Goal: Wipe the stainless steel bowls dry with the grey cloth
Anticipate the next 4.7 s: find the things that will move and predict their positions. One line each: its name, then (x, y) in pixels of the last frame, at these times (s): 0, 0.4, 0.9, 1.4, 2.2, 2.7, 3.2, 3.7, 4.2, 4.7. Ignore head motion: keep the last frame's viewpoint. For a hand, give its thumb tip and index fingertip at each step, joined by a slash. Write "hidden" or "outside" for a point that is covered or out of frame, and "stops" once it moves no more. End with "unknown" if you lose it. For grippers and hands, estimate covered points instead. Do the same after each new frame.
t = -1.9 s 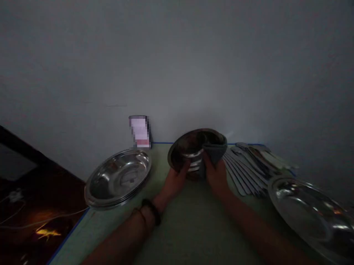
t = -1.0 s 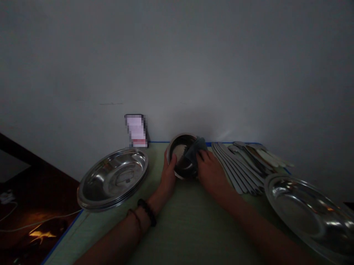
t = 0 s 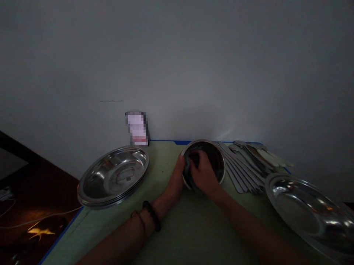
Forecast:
grey cloth: (191, 166) (191, 168) (196, 161) (197, 161) (198, 159) (205, 147) (206, 152) (213, 144) (213, 152) (210, 151)
stainless steel bowl: (204, 165) (189, 156) (194, 161) (191, 157) (185, 156) (195, 166) (188, 155) (193, 156) (195, 153) (193, 146)
left hand: (181, 154)/(191, 152) (176, 151)/(177, 147) (182, 154)/(184, 150) (179, 152)/(179, 147) (173, 150)/(174, 147) (187, 159)/(188, 153) (174, 152)/(173, 145) (180, 152)/(181, 152) (183, 153)/(184, 154) (185, 154)/(187, 158)
right hand: (190, 159)/(189, 154) (183, 174)/(177, 170) (188, 168)/(186, 150) (189, 169)/(190, 157) (191, 173)/(188, 168) (209, 152)/(204, 138) (203, 152)/(204, 148) (211, 148)/(210, 144) (208, 150)/(208, 148) (204, 151)/(202, 148)

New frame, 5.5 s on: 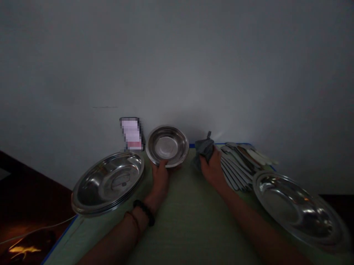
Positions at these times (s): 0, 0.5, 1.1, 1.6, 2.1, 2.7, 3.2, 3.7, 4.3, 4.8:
grey cloth: (204, 149) (206, 153) (208, 158) stops
stainless steel bowl: hidden hidden (209, 177) (243, 200) (275, 208) (307, 215) hidden hidden hidden hidden
nested stainless steel bowls: (299, 210) (293, 203) (302, 218) (265, 185) (270, 201) (295, 208) (297, 211) stops
right hand: (201, 154)/(207, 144) (245, 169)/(244, 157) (313, 190)/(301, 185) (289, 165)/(282, 167) (291, 187)/(282, 182) (311, 182)/(305, 177) (215, 178)/(214, 168) (248, 152)/(251, 144) (245, 158)/(246, 153) (240, 153)/(248, 148)

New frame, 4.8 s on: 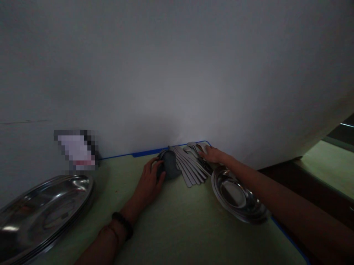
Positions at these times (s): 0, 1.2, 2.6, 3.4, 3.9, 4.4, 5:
grey cloth: (169, 164) (169, 164) (152, 170) (153, 183) (157, 174) (161, 167) (127, 173)
stainless steel bowl with label residue: (43, 212) (43, 212) (34, 230) (155, 157) (142, 177) (140, 180) (142, 186)
left hand: (163, 173)/(163, 162) (163, 174)/(163, 164) (70, 195)/(71, 193) (130, 177)/(142, 175) (123, 187)/(129, 180) (118, 187)/(118, 182) (117, 184)/(125, 175)
right hand: (198, 153)/(205, 147) (198, 157)/(200, 157) (152, 176)/(159, 162) (172, 140)/(158, 145) (159, 156)/(157, 163) (167, 172)/(162, 165) (146, 172)/(143, 166)

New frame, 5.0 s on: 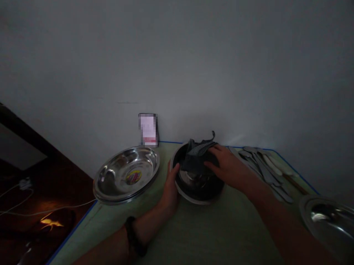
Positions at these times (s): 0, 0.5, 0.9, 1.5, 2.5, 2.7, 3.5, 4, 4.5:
grey cloth: (197, 155) (195, 154) (238, 140) (218, 154) (193, 162) (187, 172) (211, 155) (208, 155) (199, 165)
stainless steel bowl with label residue: (198, 174) (198, 172) (201, 174) (203, 176) (199, 171) (198, 170) (215, 165) (212, 163) (210, 164)
right hand: (206, 161)/(202, 153) (205, 160)/(200, 153) (243, 134)/(236, 133) (201, 162)/(197, 157) (189, 167)/(187, 161) (183, 180)/(177, 175) (207, 156)/(206, 152) (199, 163)/(195, 151) (197, 175)/(194, 173)

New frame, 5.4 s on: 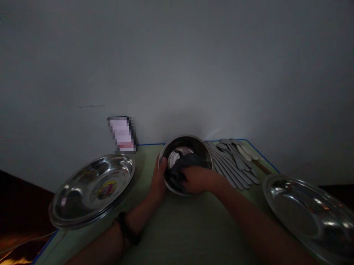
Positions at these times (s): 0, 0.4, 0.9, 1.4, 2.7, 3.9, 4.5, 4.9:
grey cloth: (184, 167) (182, 153) (175, 162) (192, 154) (188, 157) (186, 153) (194, 150) (193, 152)
stainless steel bowl with label residue: (185, 165) (177, 156) (177, 154) (178, 155) (179, 154) (178, 151) (187, 146) (185, 147)
left hand: (164, 156)/(168, 149) (163, 153)/(162, 147) (160, 153)/(158, 145) (167, 153)/(161, 143) (168, 162)/(167, 153) (162, 156)/(159, 147) (177, 166)/(174, 162) (176, 165)/(173, 164)
right hand: (184, 180)/(181, 179) (184, 162)/(179, 150) (165, 180)/(163, 164) (185, 168)/(185, 156) (181, 177)/(180, 166) (180, 170)/(179, 162) (185, 166)/(184, 158) (185, 167)/(183, 159)

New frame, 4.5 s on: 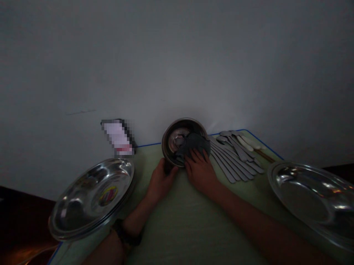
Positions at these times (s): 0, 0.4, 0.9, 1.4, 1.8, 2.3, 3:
stainless steel bowl with label residue: (185, 143) (184, 144) (182, 144) (182, 144) (182, 144) (181, 144) (184, 155)
left hand: (177, 165)/(174, 161) (176, 164)/(173, 163) (174, 162)/(175, 165) (173, 162)/(175, 164) (174, 163)/(175, 167) (174, 162)/(173, 167) (166, 157)/(168, 150)
right hand: (186, 163)/(184, 156) (185, 164)/(183, 156) (182, 166)/(179, 159) (183, 166)/(181, 158) (183, 166)/(179, 159) (183, 167)/(179, 159) (177, 163)/(182, 146)

